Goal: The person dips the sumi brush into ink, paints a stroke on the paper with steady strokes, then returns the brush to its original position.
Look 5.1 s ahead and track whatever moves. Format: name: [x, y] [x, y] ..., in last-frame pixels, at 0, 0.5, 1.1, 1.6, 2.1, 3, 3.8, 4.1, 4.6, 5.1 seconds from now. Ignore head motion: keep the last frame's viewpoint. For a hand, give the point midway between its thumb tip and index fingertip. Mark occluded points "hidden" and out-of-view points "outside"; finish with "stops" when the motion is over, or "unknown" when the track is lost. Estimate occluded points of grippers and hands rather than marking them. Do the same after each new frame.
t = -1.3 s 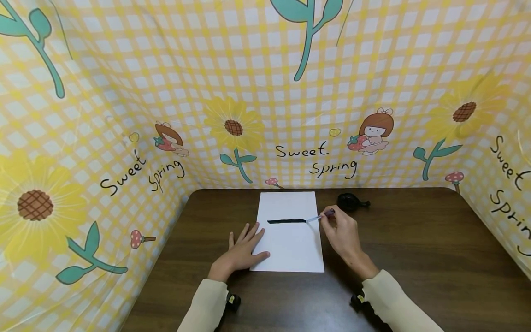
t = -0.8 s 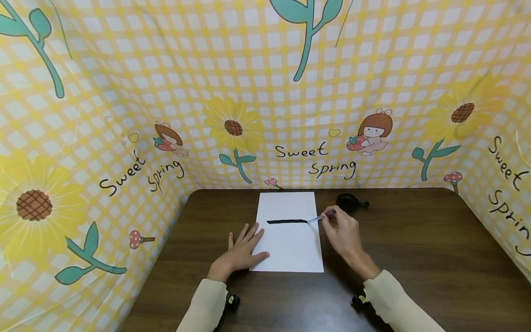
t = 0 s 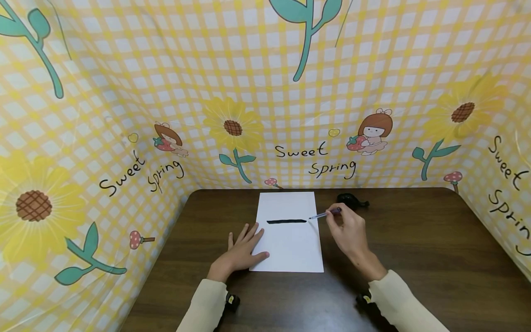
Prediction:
thin sumi ink brush: [325, 214] [331, 210] [343, 201] [348, 199] [357, 195] [369, 191] [372, 192] [370, 192] [368, 196] [366, 197]
right hand: [318, 211] [325, 206] [335, 199] [339, 198] [348, 193] [361, 190] [361, 192] [360, 194] [354, 200] [352, 207]

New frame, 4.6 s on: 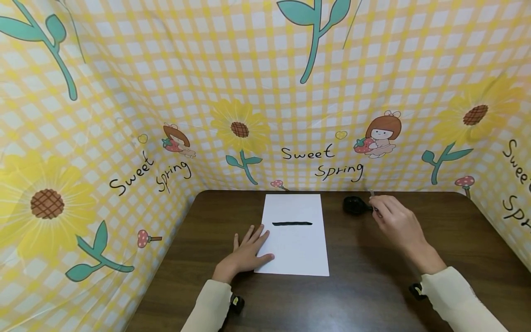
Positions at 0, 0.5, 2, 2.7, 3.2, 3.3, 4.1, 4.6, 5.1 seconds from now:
thin sumi ink brush: [375, 199] [373, 200] [371, 209] [370, 217] [368, 219] stops
right hand: [361, 204] [359, 211] [359, 225] [358, 232] [357, 233] stops

